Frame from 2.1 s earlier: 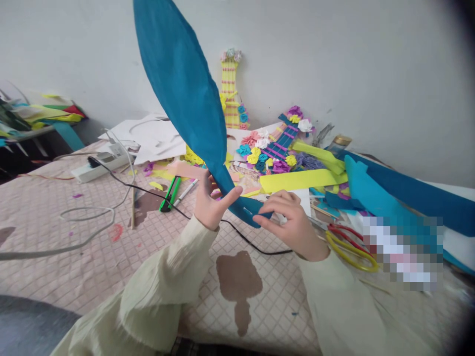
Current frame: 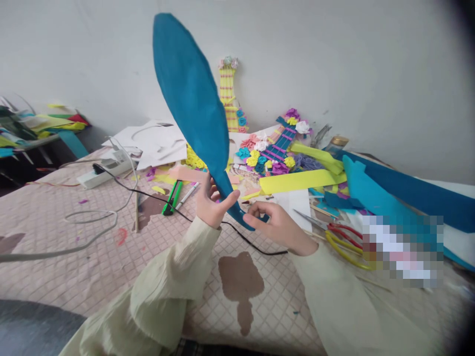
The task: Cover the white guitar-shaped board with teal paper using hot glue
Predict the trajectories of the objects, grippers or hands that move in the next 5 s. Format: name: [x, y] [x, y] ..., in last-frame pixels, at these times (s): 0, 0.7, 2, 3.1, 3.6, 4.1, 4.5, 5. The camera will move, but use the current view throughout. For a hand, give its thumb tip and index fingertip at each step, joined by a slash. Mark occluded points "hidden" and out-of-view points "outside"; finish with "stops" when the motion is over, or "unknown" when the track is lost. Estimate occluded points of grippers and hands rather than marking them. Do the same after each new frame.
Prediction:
guitar-shaped board covered in teal paper: [206, 133] [183, 127] [187, 143] [162, 181] [168, 189] [149, 188] [159, 142] [213, 144]
white hot glue gun: [256, 208] [256, 208] [256, 208] [256, 208] [256, 208] [282, 203] [342, 165] [315, 211]
left hand: [238, 191]/[221, 169] [231, 185]/[217, 168] [228, 182]/[222, 175] [240, 197]/[222, 168] [237, 188]/[225, 165] [227, 191]/[213, 165] [212, 188]/[217, 160] [223, 191]/[239, 180]
right hand: [244, 216]/[251, 223] [249, 213]/[250, 217] [255, 226]/[257, 215] [266, 213]/[265, 213] [280, 201]/[280, 207] [276, 202]/[283, 212] [315, 183]/[318, 181] [299, 227]/[291, 219]

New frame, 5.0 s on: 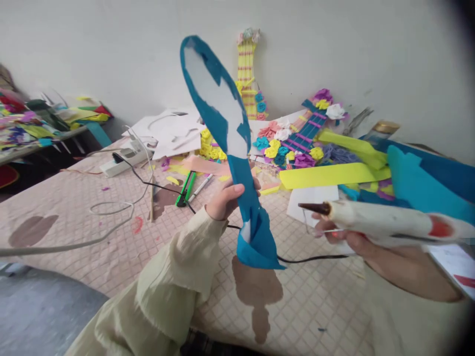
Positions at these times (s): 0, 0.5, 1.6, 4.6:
guitar-shaped board covered in teal paper: [230, 129] [253, 141] [264, 153] [218, 105]
white hot glue gun: hidden [323, 259] [309, 259] [302, 215]
left hand: [241, 185]/[258, 172] [257, 194]/[270, 187] [266, 204]/[272, 202] [226, 176]/[241, 156]
right hand: [337, 235]/[325, 223] [322, 281]/[305, 258] [313, 275]/[309, 270] [286, 206]/[282, 210]

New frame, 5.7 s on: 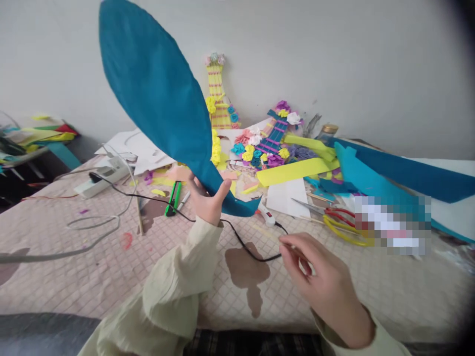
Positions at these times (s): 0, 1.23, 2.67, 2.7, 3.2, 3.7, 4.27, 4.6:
guitar-shaped board covered in teal paper: [182, 124] [205, 131] [213, 133] [215, 132] [214, 134] [200, 136] [184, 138] [193, 134]
thin wooden stick: [303, 262] [247, 207] [259, 205] [258, 205] [258, 208] [251, 209] [263, 210] [264, 209]
left hand: [229, 180]/[202, 167] [233, 183]/[202, 166] [244, 189]/[217, 165] stops
right hand: [287, 251]/[281, 245] [257, 210]/[250, 208] [250, 214]/[255, 218] [250, 213]/[254, 219] [249, 210]/[250, 209] [255, 213]/[252, 214] [256, 216]/[256, 212] [252, 213]/[256, 213]

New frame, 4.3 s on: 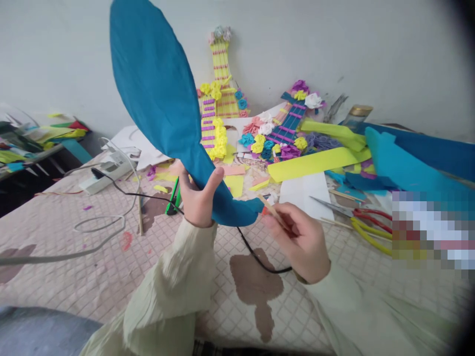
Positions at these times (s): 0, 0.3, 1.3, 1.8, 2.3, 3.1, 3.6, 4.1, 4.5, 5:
guitar-shaped board covered in teal paper: [174, 124] [184, 117] [200, 132] [209, 130] [195, 121] [177, 138] [163, 136] [190, 143] [201, 140] [207, 140]
thin wooden stick: [276, 217] [278, 215] [286, 208] [284, 208] [299, 203] [280, 220] [265, 213] [280, 211] [286, 214] [282, 217]
left hand: [218, 170]/[202, 163] [229, 174]/[207, 163] [230, 171]/[220, 172] [237, 176]/[225, 172] [230, 172]/[220, 171] [218, 168]/[210, 178] [212, 165]/[202, 173] unknown
right hand: [267, 221]/[266, 216] [262, 218]/[267, 218] [267, 225]/[264, 205] [265, 221]/[261, 212] [278, 209]/[279, 204] [283, 206]/[271, 225] [270, 222]/[266, 224] [273, 214]/[275, 227] [272, 213]/[287, 227] [272, 216]/[281, 231]

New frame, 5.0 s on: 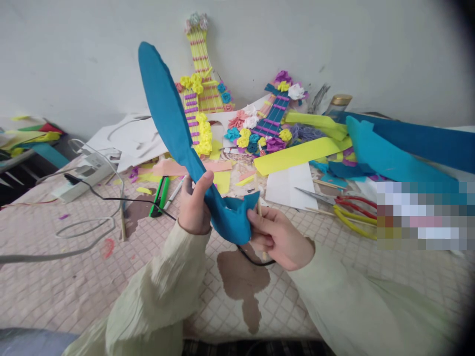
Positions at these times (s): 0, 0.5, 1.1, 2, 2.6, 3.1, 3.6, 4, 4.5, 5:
guitar-shaped board covered in teal paper: [177, 136] [171, 137] [171, 135] [205, 143] [207, 145] [208, 142] [188, 128] [182, 128] [177, 124] [167, 121]
thin wooden stick: [260, 212] [261, 211] [273, 198] [268, 207] [266, 208] [265, 209] [261, 210] [268, 205] [260, 212] [261, 210]
left hand: [212, 169]/[205, 173] [210, 169]/[203, 175] [206, 164]/[202, 171] [224, 174]/[227, 180] [223, 175]/[223, 182] [226, 177]/[224, 181] [217, 175]/[210, 174] [218, 177]/[207, 172] [218, 176]/[206, 171] [218, 180]/[202, 169]
right hand: [249, 211]/[261, 225] [244, 222]/[255, 225] [252, 211]/[253, 193] [243, 230]/[248, 216] [240, 249]/[244, 217] [242, 250]/[240, 225] [240, 251]/[238, 215] [246, 233]/[243, 212] [247, 229]/[241, 217] [244, 224]/[243, 219]

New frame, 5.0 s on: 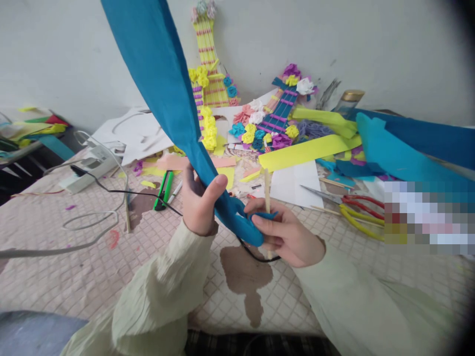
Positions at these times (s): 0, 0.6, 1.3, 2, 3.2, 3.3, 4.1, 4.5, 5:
guitar-shaped board covered in teal paper: [174, 111] [158, 108] [170, 153] [126, 165] [227, 146] [219, 164] [208, 179] [203, 177] [195, 181]
thin wooden stick: [268, 206] [267, 206] [321, 196] hidden hidden hidden [447, 355] stops
left hand: [225, 174]/[208, 163] [219, 180]/[208, 160] [187, 169]/[208, 161] [219, 192]/[214, 160] [233, 247]/[221, 201] [248, 266]/[283, 248] [259, 259]/[263, 262] [248, 239]/[269, 243] [261, 237]/[272, 214]
right hand: [251, 220]/[249, 215] [244, 220]/[246, 218] [318, 201]/[314, 203] [288, 241]/[291, 220] [310, 235]/[300, 249] [302, 238]/[295, 251] [300, 247]/[292, 258] [311, 250]/[300, 258] [313, 246]/[304, 256]

